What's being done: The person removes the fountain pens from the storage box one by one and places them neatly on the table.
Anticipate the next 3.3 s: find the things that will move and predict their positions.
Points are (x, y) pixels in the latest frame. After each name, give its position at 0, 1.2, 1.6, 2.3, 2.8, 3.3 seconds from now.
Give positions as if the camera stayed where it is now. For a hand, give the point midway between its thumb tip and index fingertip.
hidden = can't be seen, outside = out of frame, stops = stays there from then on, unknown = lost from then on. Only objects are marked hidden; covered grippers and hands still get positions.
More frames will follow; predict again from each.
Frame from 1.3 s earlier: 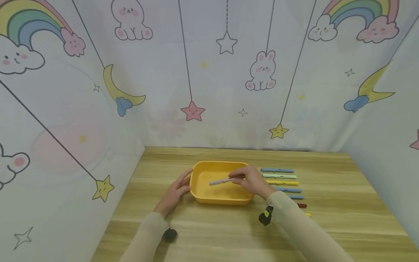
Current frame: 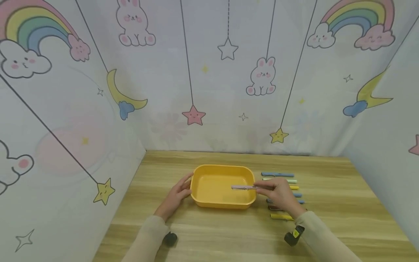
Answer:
pale pink fountain pen: (248, 188) (276, 201) (281, 210) (290, 225) stops
right hand: (250, 186) (278, 200) (283, 208) (293, 222) stops

